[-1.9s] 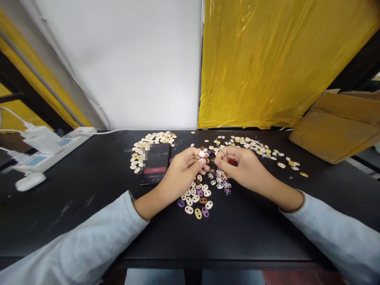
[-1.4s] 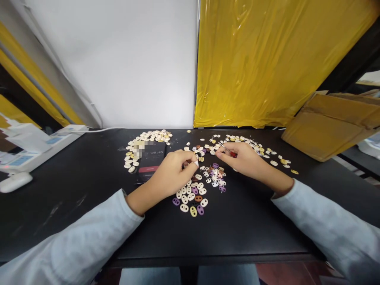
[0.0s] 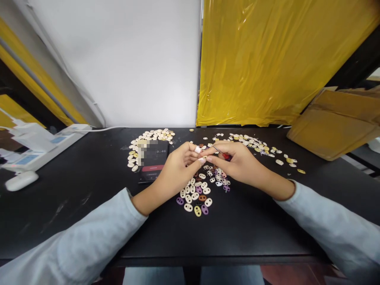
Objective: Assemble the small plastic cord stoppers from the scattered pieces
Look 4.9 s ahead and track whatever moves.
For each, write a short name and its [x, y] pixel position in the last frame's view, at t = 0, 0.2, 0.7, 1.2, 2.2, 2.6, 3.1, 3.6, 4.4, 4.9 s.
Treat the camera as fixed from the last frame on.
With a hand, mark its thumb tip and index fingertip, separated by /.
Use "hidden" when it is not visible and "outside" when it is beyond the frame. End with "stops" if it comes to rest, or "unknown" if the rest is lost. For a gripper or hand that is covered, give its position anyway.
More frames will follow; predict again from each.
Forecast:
red-handled metal pick tool: [225, 156] [226, 155] [230, 157] [214, 152] [218, 157] [215, 155] [221, 159] [225, 159] [232, 159] [226, 150]
small cream stopper insert: [204, 158] [204, 159] [215, 166] hidden hidden hidden hidden hidden hidden hidden
cream two-hole cord stopper: hidden hidden hidden hidden [200, 152] [200, 152] [202, 155] [201, 151] [218, 167] hidden
left hand: [207, 161]/[202, 155] [207, 160]/[205, 155] [201, 175]/[204, 183] [197, 163]/[203, 160] [203, 157]/[198, 149] [201, 152]/[197, 149] [206, 157]/[200, 153] [205, 153]/[201, 151] [202, 172]/[201, 180] [203, 168]/[201, 177]
right hand: [208, 158]/[204, 159] [210, 157]/[207, 155] [220, 162]/[215, 167] [207, 153]/[206, 156] [210, 158]/[206, 155] [209, 156]/[208, 162] [210, 159]/[208, 166] [208, 157]/[210, 164] [221, 171]/[220, 174] [216, 152]/[219, 155]

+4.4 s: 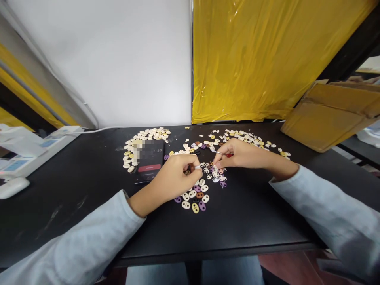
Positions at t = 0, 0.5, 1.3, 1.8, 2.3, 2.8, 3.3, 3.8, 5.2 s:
red-handled metal pick tool: [227, 155] [222, 147] [220, 153] [221, 158] [221, 156] [218, 155] [215, 155] [213, 154] hidden
left hand: [198, 170]/[197, 177] [199, 166]/[198, 175] [205, 158]/[196, 155] [204, 161]/[201, 160] [205, 160]/[203, 157] [207, 156]/[205, 157] [203, 153]/[203, 149] [201, 153]/[197, 149] [205, 153]/[199, 150]
right hand: [218, 168]/[217, 171] [212, 149]/[215, 152] [209, 153]/[210, 157] [207, 160]/[208, 165] [200, 158]/[207, 162] [205, 155]/[211, 159] [207, 156]/[208, 158] [207, 154]/[209, 158] [203, 156]/[206, 160]

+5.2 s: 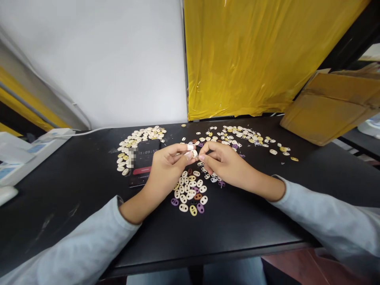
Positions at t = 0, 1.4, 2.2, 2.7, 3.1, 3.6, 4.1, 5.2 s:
red-handled metal pick tool: hidden hidden hidden hidden hidden [230, 160] [226, 145] hidden
white two-hole cord stopper: [195, 154] [197, 156] [196, 156] [195, 149] [198, 157] [213, 167] hidden hidden
left hand: [201, 153]/[195, 150] [203, 159]/[198, 154] [205, 159]/[198, 155] [200, 152]/[195, 148] [203, 163]/[201, 162] [184, 173]/[192, 171] [191, 175]/[197, 174] [194, 167]/[199, 168]
right hand: [199, 156]/[202, 160] [203, 159]/[206, 160] [199, 158]/[205, 163] [195, 151]/[202, 158] [202, 160]/[207, 162] [217, 166]/[217, 173] [219, 148]/[214, 148] [208, 165]/[210, 164]

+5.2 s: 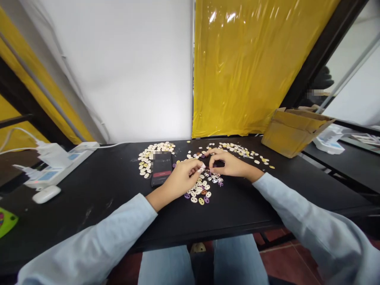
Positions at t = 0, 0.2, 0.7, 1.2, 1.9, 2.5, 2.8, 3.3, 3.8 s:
left hand: [200, 170]/[204, 171] [204, 161]/[205, 158] [203, 161]/[202, 158] [205, 162]/[201, 160] [201, 159]/[197, 156] [205, 161]/[199, 158] [206, 164]/[199, 159] [207, 165]/[200, 161] [205, 162]/[200, 159]
right hand: [210, 170]/[211, 170] [207, 154]/[211, 154] [206, 143]/[209, 143] [243, 164]/[245, 165] [204, 159]/[204, 157] [204, 164]/[205, 160] [204, 164]/[206, 162] [204, 166]/[207, 164] [204, 162]/[205, 159]

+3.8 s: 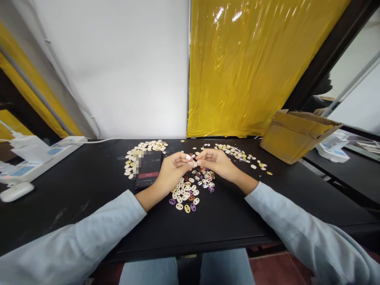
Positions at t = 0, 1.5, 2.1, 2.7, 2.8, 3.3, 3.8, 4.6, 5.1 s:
left hand: [196, 166]/[191, 162] [192, 170]/[192, 169] [196, 170]/[193, 161] [197, 175]/[192, 163] [197, 174]/[192, 162] [189, 181]/[192, 181] [189, 185]/[193, 187] [190, 180]/[197, 184] [183, 169]/[192, 164]
right hand: [195, 166]/[197, 162] [196, 168]/[199, 167] [195, 164]/[194, 159] [195, 172]/[197, 165] [195, 173]/[197, 166] [199, 165]/[199, 164] [200, 176]/[199, 176] [197, 166]/[198, 164] [200, 166]/[197, 166]

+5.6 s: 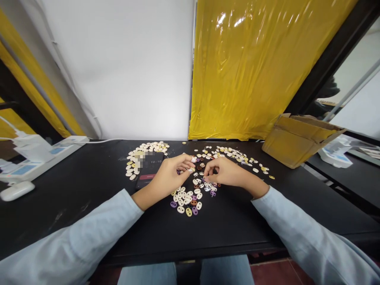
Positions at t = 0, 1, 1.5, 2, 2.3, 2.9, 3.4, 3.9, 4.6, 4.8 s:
left hand: [192, 170]/[195, 162] [199, 174]/[195, 163] [199, 174]/[195, 164] [200, 173]/[198, 165] [192, 171]/[197, 169] [182, 175]/[191, 179] [194, 182]/[199, 184] [194, 176]/[195, 177] [197, 177]/[196, 170] [199, 176]/[197, 170]
right hand: [207, 180]/[206, 180] [201, 172]/[201, 172] [201, 173]/[201, 176] [198, 174]/[202, 175] [207, 165]/[209, 168] [214, 172]/[212, 170] [208, 180]/[206, 179] [208, 182]/[206, 181] [205, 181]/[207, 180] [200, 176]/[201, 173]

